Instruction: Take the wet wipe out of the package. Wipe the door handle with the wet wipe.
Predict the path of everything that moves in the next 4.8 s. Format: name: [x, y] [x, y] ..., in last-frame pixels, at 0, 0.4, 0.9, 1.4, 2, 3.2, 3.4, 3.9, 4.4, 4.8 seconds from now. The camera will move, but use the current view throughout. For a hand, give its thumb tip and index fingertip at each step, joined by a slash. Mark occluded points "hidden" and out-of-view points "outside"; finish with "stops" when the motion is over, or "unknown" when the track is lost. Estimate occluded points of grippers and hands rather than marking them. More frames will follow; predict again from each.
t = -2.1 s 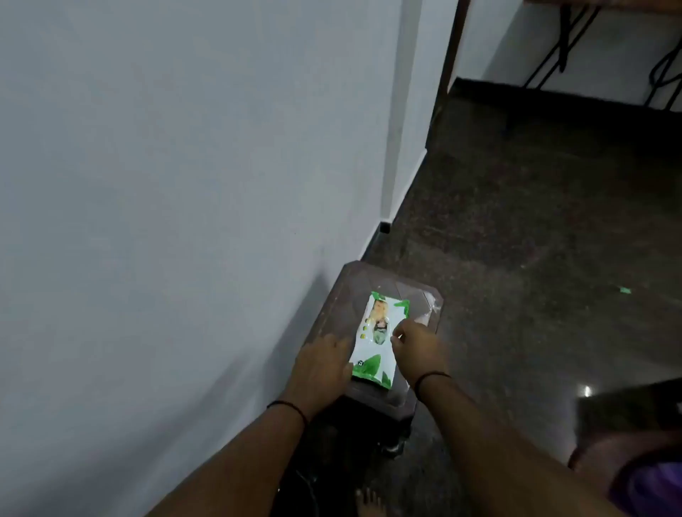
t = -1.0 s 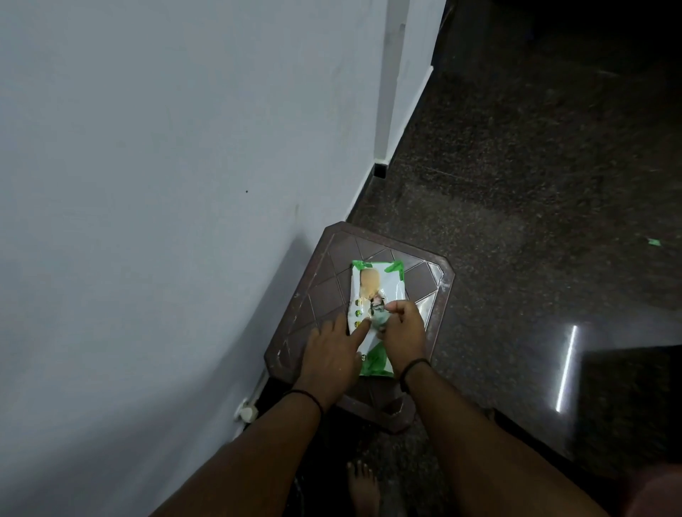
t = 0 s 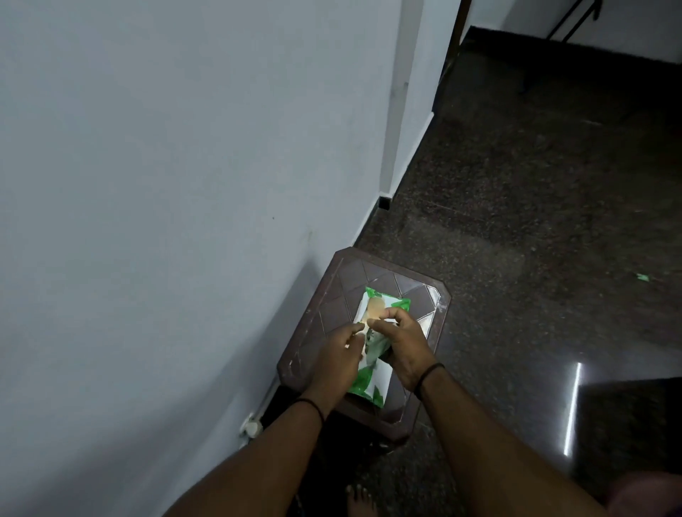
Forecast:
green and white wet wipe package: [377, 346] [372, 386] [372, 386] hidden hidden hidden hidden hidden hidden hidden
light green wet wipe: [375, 343] [300, 305] outside hidden hidden hidden hidden hidden hidden hidden
left hand: [362, 336]/[373, 331] [302, 306]/[307, 314] unknown
right hand: [368, 324]/[379, 320] [308, 282]/[305, 282] outside unknown

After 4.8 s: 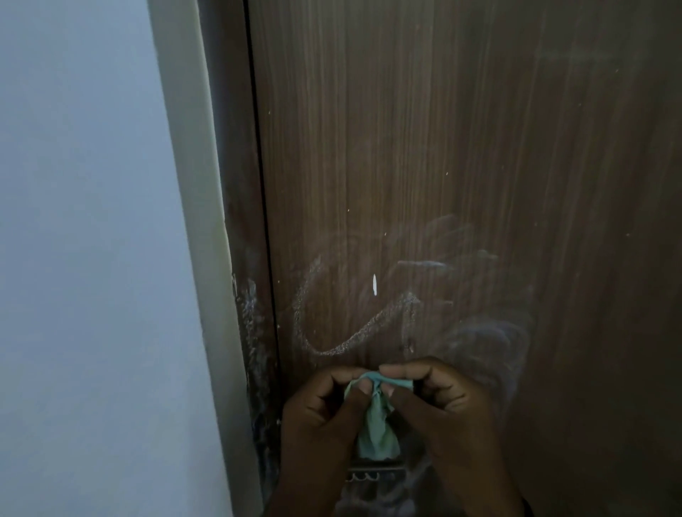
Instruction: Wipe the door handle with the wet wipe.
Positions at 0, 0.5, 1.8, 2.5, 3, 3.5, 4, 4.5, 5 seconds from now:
light green wet wipe: [377, 413] [371, 423] [361, 489] [346, 481] [352, 504] [337, 415] [323, 408] [342, 403] [320, 407]
left hand: [366, 386]/[373, 374] [359, 402]/[364, 386] [338, 462]/[340, 452] [327, 464]/[341, 457] [335, 497]/[344, 490] [278, 469]/[297, 466] [303, 467]/[317, 473] [311, 466]/[314, 485] [315, 459]/[318, 452]
right hand: [382, 388]/[383, 371] [381, 397]/[378, 385] [369, 479]/[361, 481] [352, 482]/[353, 463] outside/[362, 492] [335, 416]/[336, 409] [346, 406]/[323, 409] [352, 405]/[337, 404] [338, 411]/[316, 412]

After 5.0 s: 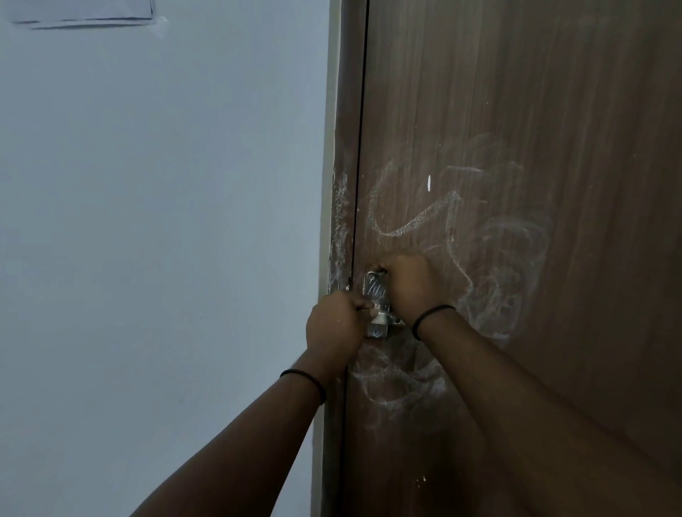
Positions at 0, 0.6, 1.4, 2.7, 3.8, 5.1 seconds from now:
light green wet wipe: [380, 271] [396, 280] [367, 275] [385, 272] [377, 270] [391, 288]
left hand: [374, 306]/[375, 306] [373, 308]/[363, 311] [374, 307]/[360, 303] [373, 307]/[347, 296] [374, 307]/[353, 302] [373, 305]/[369, 277]
right hand: [393, 273]/[377, 275] [391, 277]/[393, 276] [383, 277]/[363, 276] [396, 290]/[383, 294] [386, 272]/[382, 269] [399, 290]/[392, 286]

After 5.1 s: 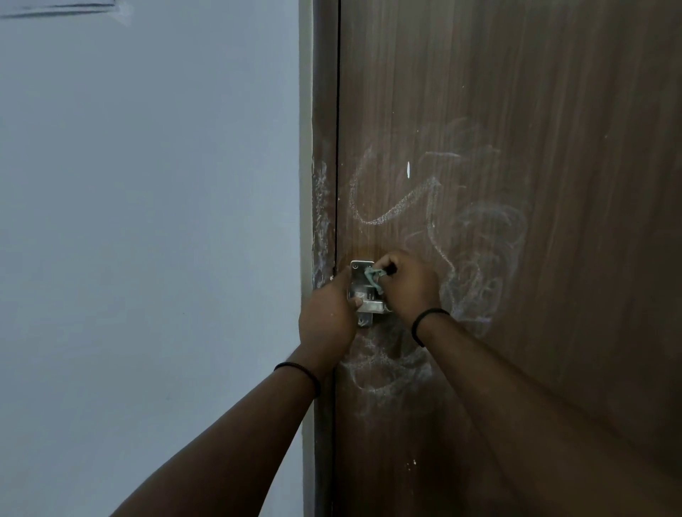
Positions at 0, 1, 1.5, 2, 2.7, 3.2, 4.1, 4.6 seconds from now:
light green wet wipe: [374, 276] [374, 280] [361, 288] [343, 281] [377, 283] [366, 261] [352, 286] [346, 304]
left hand: [357, 294]/[352, 266] [357, 295]/[349, 270] [354, 296]/[350, 322] [357, 297]/[336, 304] [357, 296]/[336, 295] [355, 271]/[355, 246] [342, 290]/[351, 299] [344, 313]/[354, 316]
right hand: [382, 278]/[375, 274] [383, 274]/[378, 275] [374, 289]/[362, 291] [356, 281]/[346, 285] [388, 283]/[380, 282] [380, 254]/[375, 260] [392, 242]/[394, 258] [394, 244]/[398, 258]

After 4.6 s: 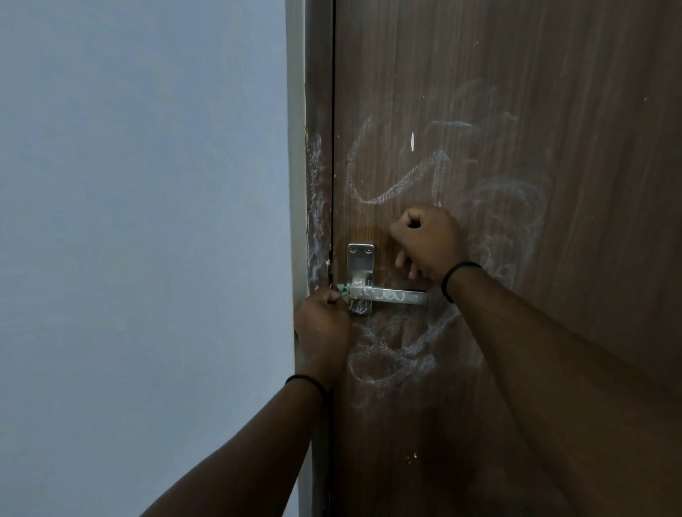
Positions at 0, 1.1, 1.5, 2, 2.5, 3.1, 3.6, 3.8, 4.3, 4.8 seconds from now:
light green wet wipe: [342, 291] [347, 302] [345, 305] [348, 309] [356, 313] [371, 310] [357, 328] [363, 325] [384, 285] [381, 277]
left hand: [340, 300]/[350, 304] [339, 306]/[347, 310] [343, 316]/[349, 315] [354, 319]/[356, 319] [359, 322]/[362, 320] [374, 319]/[378, 317] [359, 332]/[362, 342] [359, 331]/[363, 334] [337, 313]/[347, 307] [345, 308]/[356, 302]
right hand: [395, 226]/[399, 241] [381, 206]/[395, 257] [374, 247]/[392, 263] [371, 255]/[381, 226] [376, 252]/[380, 228] [389, 252]/[384, 245] [368, 346]/[359, 327] [370, 336]/[360, 328] [377, 303]/[382, 298] [376, 300]/[375, 300]

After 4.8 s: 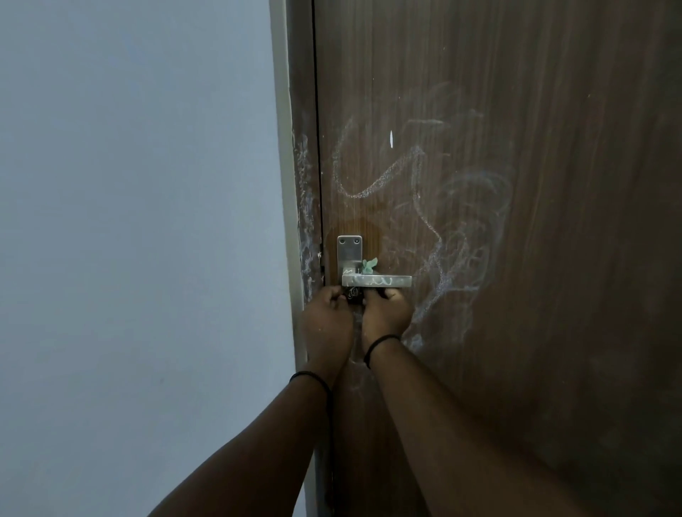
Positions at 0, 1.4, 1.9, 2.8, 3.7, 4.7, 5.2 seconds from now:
light green wet wipe: [369, 267] [365, 269] [363, 295] [363, 292] [370, 271] [342, 267] [339, 270]
left hand: [338, 296]/[347, 290] [327, 301]/[338, 284] [325, 308]/[335, 290] [322, 308]/[328, 289] [320, 310]/[325, 291] [316, 302]/[330, 286] [312, 302]/[322, 287]
right hand: [365, 288]/[364, 288] [366, 296]/[356, 284] [356, 293]/[370, 286] [353, 289]/[362, 300] [359, 282]/[363, 288] [354, 255]/[349, 263] [350, 262]/[342, 265]

